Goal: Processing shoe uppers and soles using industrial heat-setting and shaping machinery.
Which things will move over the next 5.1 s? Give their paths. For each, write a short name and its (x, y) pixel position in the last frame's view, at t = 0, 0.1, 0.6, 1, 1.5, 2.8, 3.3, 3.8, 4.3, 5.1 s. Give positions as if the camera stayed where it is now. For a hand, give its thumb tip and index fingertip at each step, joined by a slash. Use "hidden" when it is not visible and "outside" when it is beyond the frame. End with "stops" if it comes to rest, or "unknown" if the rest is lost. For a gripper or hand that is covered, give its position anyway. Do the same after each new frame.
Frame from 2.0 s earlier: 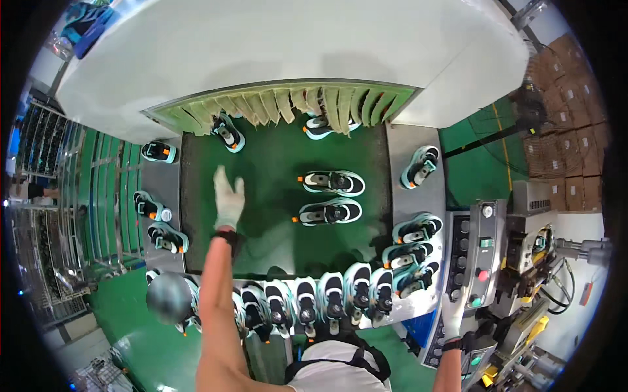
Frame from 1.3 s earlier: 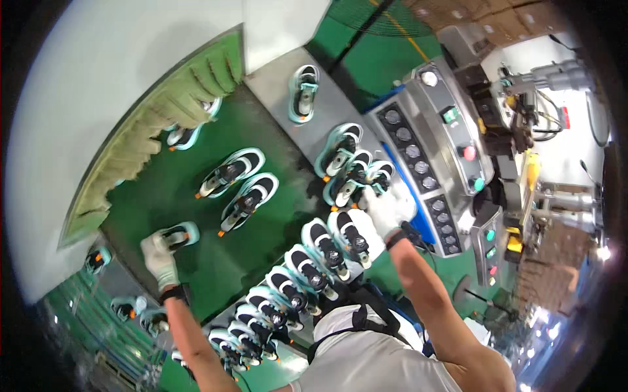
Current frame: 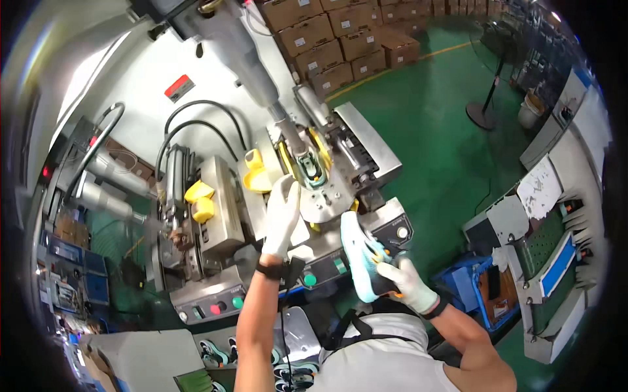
black and mint sneaker: (365, 257) (398, 245) (392, 231) (310, 161) (302, 159) hidden hidden hidden hidden hidden
black and mint sneaker: (310, 165) (317, 162) (305, 166) (288, 296) (291, 348) (338, 341) (560, 304) (568, 257) hidden hidden
black and mint sneaker: hidden hidden hidden hidden hidden (334, 325) (506, 255) (537, 223) hidden hidden
left hand: (297, 189)/(290, 179) (311, 168)/(302, 167) (297, 176)/(295, 177) (278, 323)/(279, 323) (317, 353)/(302, 355) (345, 346)/(334, 339) (491, 280)/(493, 250) (525, 248)/(527, 223) (273, 367)/(271, 368) outside/(257, 391)
right hand: (380, 267)/(371, 261) (401, 263)/(394, 261) (403, 251)/(399, 252) (310, 157)/(317, 151) (307, 170)/(311, 166) (355, 329)/(363, 314) (533, 301)/(543, 299) (562, 255)/(572, 257) (389, 295)/(383, 282) (327, 329)/(326, 318)

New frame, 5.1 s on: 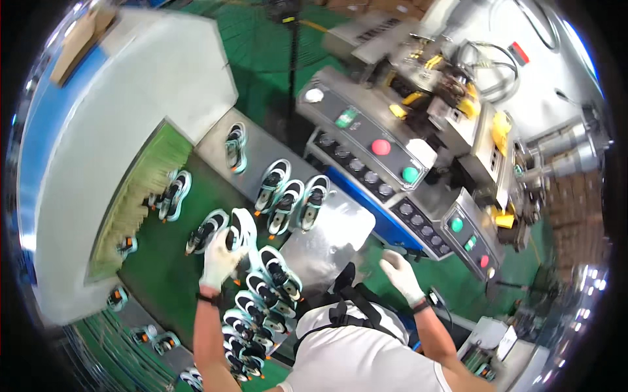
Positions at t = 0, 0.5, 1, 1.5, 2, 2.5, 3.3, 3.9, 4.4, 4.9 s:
black and mint sneaker: (241, 238) (418, 213) (483, 194) (476, 197) (468, 185) (400, 74) (420, 74) (413, 57) stops
black and mint sneaker: hidden (441, 66) (441, 66) (404, 67) (403, 78) (355, 202) (324, 217) stops
black and mint sneaker: (128, 245) (128, 245) (128, 245) (128, 245) (128, 245) (128, 245) (128, 245) (128, 245) (124, 249) (198, 275)
left hand: (247, 249)/(231, 232) (380, 201)/(380, 170) (409, 120)/(400, 98) (395, 73)/(384, 55) (395, 70)/(387, 68) (332, 217)/(320, 193) (316, 231)/(311, 212) (215, 260)/(206, 257) (121, 250)/(112, 251) (188, 276)/(189, 273)
right hand: (383, 264)/(385, 254) (440, 222)/(417, 205) (492, 216)/(471, 186) (485, 218)/(462, 191) (471, 202)/(463, 185) (401, 67)/(400, 69) (410, 63)/(405, 67) (380, 189)/(388, 162) (380, 244)/(388, 224) (323, 278)/(332, 263)

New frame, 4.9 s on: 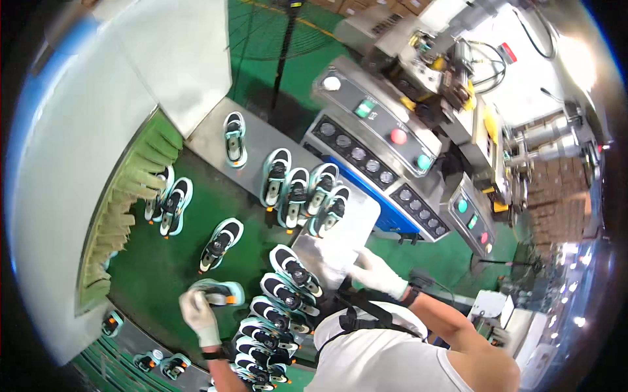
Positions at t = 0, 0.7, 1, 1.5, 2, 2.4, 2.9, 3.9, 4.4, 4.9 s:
black and mint sneaker: (514, 149) (514, 149) (514, 149) (490, 163) (459, 214) (358, 218) (366, 215) (462, 300) (471, 366) (494, 359)
black and mint sneaker: (331, 211) (331, 211) (331, 211) (331, 211) (331, 211) (331, 211) (331, 211) (454, 276) (494, 328) (507, 326)
black and mint sneaker: (218, 293) (509, 236) (520, 239) (513, 238) (473, 158) (477, 151) (499, 147) stops
left hand: (198, 294)/(197, 290) (497, 200)/(503, 181) (483, 168)/(479, 155) (479, 152)/(475, 154) (420, 216)/(414, 211) (338, 242)/(328, 224) (348, 228)/(337, 210) (446, 284)/(445, 273) (482, 328)/(493, 322) (516, 306)/(521, 299)
right hand: (347, 271)/(350, 255) (483, 250)/(472, 239) (496, 251)/(489, 243) (488, 253)/(485, 245) (469, 152)/(471, 157) (471, 150)/(468, 154) (407, 215)/(422, 192) (448, 303)/(445, 302) (466, 366)/(463, 375) (459, 338)/(448, 328)

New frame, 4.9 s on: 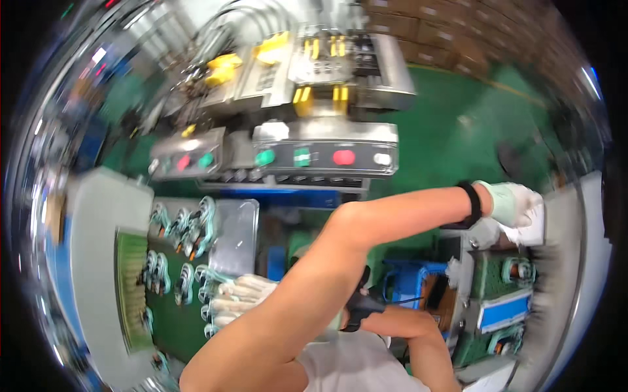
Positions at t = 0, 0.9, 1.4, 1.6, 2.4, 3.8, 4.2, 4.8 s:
black and mint sneaker: (186, 75) (186, 75) (186, 75) (186, 75) (186, 75) (180, 182) (220, 233) (225, 227)
black and mint sneaker: (185, 284) (199, 279) (182, 263) (190, 222) (235, 127) (200, 103) (229, 104) (194, 101)
left hand: (523, 222)/(531, 204) (204, 288)/(195, 282) (176, 270)/(174, 259) (182, 232)/(175, 213) (180, 135)/(172, 128) (184, 210)/(184, 203) (232, 260)/(220, 252) (236, 241)/(224, 234)
right hand: (349, 318)/(341, 304) (289, 228)/(295, 222) (193, 237)/(197, 248) (195, 216)/(195, 224) (242, 131)/(238, 132) (199, 101)/(201, 101) (224, 107)/(230, 105) (198, 148)/(194, 129)

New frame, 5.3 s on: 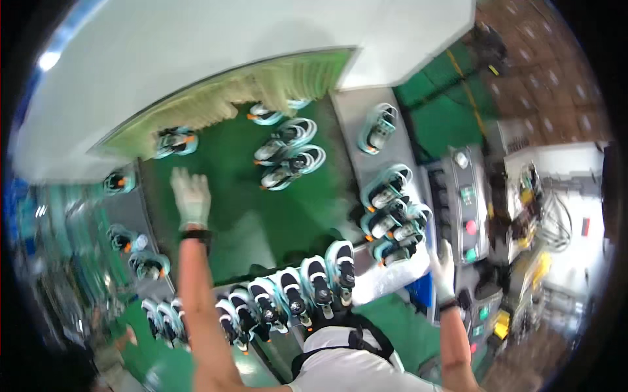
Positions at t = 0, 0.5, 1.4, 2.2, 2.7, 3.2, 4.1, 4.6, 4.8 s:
black and mint sneaker: (397, 253) (397, 253) (397, 253) (397, 253) (397, 253) (397, 253) (402, 235) (439, 337) (438, 375)
black and mint sneaker: (533, 305) (533, 305) (533, 305) (507, 277) (515, 317) (428, 270) (414, 255) (431, 354) (423, 388)
black and mint sneaker: (177, 143) (189, 151) (503, 332) (471, 375) (516, 319) (511, 294) (520, 288) stops
left hand: (202, 178)/(186, 166) (171, 149)/(168, 144) (467, 329)/(478, 325) (500, 279)/(504, 270) (508, 301)/(513, 291) (400, 269)/(406, 249) (383, 250)/(390, 229) (419, 333)/(424, 320) (422, 364)/(428, 355)
right hand: (432, 254)/(445, 240) (364, 223)/(398, 198) (462, 327)/(482, 315) (448, 375)/(448, 369) (510, 320)/(509, 316) (509, 283)/(506, 284) (393, 252)/(406, 257) (417, 350)/(416, 346) (410, 383)/(410, 381)

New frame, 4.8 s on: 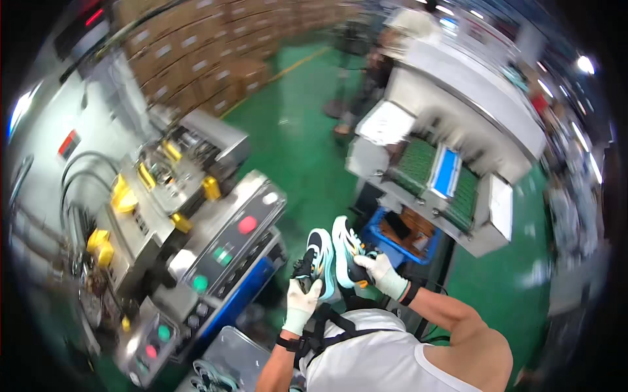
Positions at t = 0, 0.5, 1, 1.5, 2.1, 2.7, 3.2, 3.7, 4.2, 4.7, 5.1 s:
black and mint sneaker: (317, 264) (434, 150) (424, 140) (424, 140) (424, 140) (424, 140) hidden hidden hidden hidden hidden
black and mint sneaker: (350, 253) (467, 183) (466, 167) (466, 167) (466, 167) (466, 167) hidden hidden hidden hidden hidden
black and mint sneaker: hidden hidden hidden hidden hidden (74, 279) (74, 279) (74, 279) (101, 282) (87, 307) (182, 384)
black and mint sneaker: hidden hidden hidden outside outside (183, 352) (163, 278) (157, 293) (176, 285) (141, 296) (95, 299)
left hand: (318, 284)/(306, 276) (423, 169)/(415, 149) (345, 247)/(337, 236) outside outside (189, 382)/(176, 378) (170, 353)/(159, 350) (121, 339)/(108, 338) (115, 292)/(106, 294) (102, 329)/(106, 328) outside/(217, 390)
right hand: (355, 262)/(353, 256) (460, 190)/(477, 189) (366, 223)/(367, 209) (298, 294)/(293, 286) (267, 333)/(263, 324) (186, 345)/(186, 352) (173, 277)/(164, 280) (161, 288)/(157, 295) (167, 286)/(169, 280) (136, 299)/(141, 297) (93, 290)/(95, 292)

